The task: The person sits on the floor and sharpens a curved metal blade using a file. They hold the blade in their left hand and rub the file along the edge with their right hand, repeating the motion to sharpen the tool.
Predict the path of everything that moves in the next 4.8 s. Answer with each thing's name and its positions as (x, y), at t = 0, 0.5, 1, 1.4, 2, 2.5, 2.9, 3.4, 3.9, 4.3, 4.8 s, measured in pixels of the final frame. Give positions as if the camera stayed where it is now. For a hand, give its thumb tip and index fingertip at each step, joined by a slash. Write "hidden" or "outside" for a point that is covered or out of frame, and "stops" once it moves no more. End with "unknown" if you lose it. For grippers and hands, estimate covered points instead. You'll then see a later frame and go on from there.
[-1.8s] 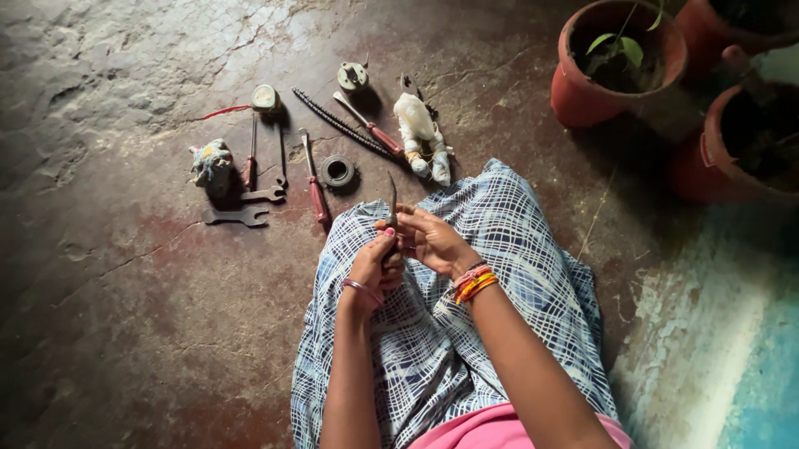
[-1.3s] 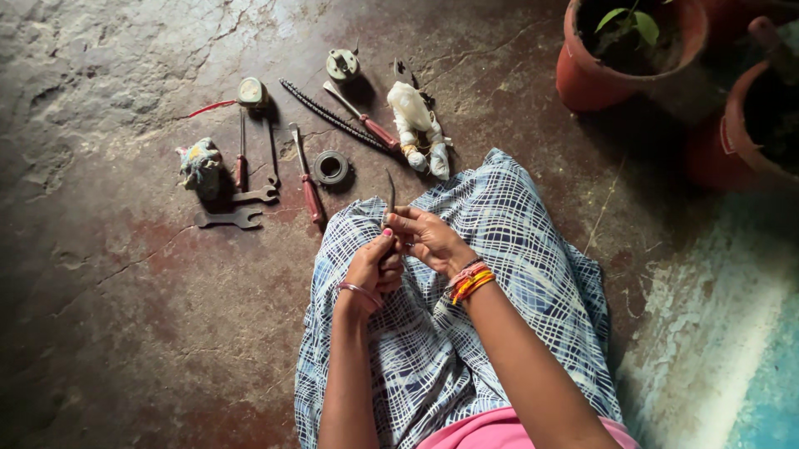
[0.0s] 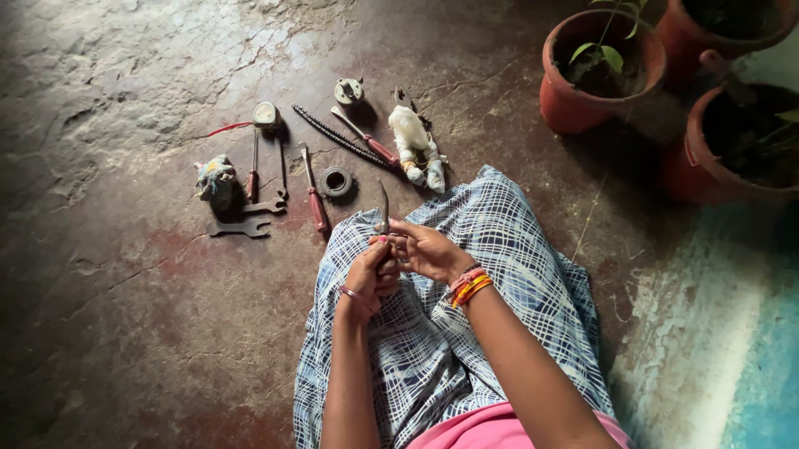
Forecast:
right hand: (398, 224)/(378, 238) (394, 225)/(381, 230) (389, 219)/(373, 225) (387, 221)/(382, 226) (391, 219)/(381, 229) (390, 226)/(382, 230) (390, 221)/(373, 230) (394, 218)/(372, 222) (400, 211)/(374, 216) (397, 216)/(375, 223) (395, 227)/(385, 230)

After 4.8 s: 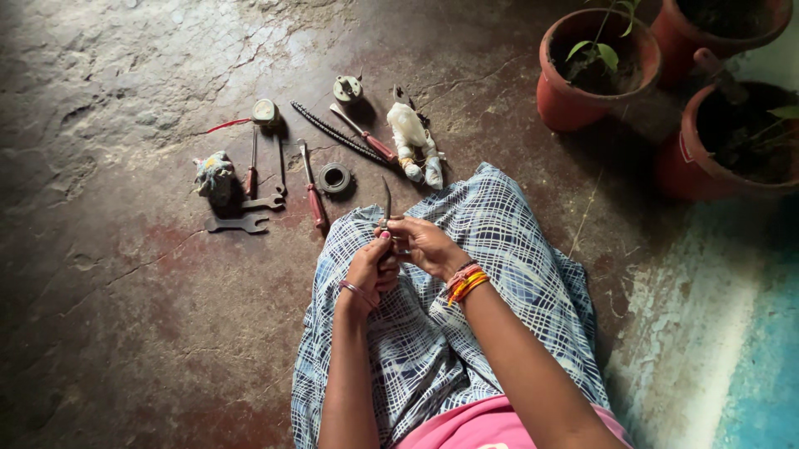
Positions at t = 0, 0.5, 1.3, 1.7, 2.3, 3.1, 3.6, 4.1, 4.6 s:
right hand: (395, 223)/(385, 226) (395, 216)/(378, 225) (393, 214)/(376, 219) (394, 214)/(379, 222) (397, 222)/(388, 215) (395, 216)/(386, 209) (392, 215)/(383, 204) (394, 216)/(384, 206) (393, 219)/(390, 210)

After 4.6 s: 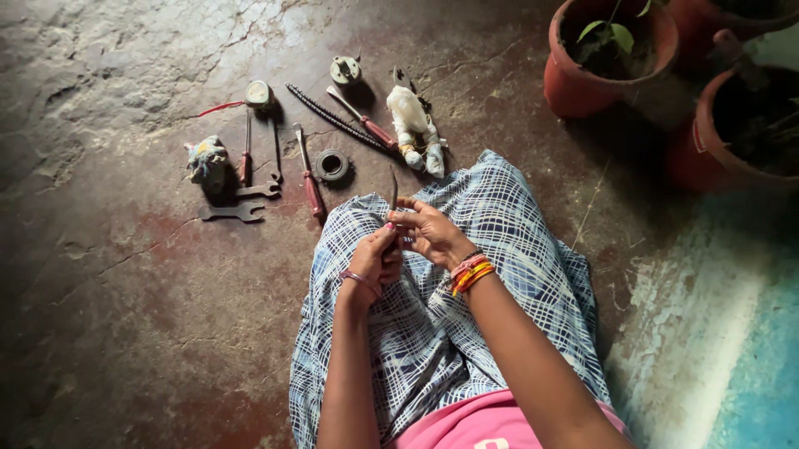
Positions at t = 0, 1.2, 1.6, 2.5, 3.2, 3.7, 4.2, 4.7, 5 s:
right hand: (396, 214)/(393, 204) (398, 211)/(386, 199) (398, 207)/(386, 198) (399, 213)/(390, 206) (396, 214)/(383, 204) (397, 213)/(381, 212) (397, 211)/(386, 215) (398, 215)/(389, 221) (395, 214)/(382, 219)

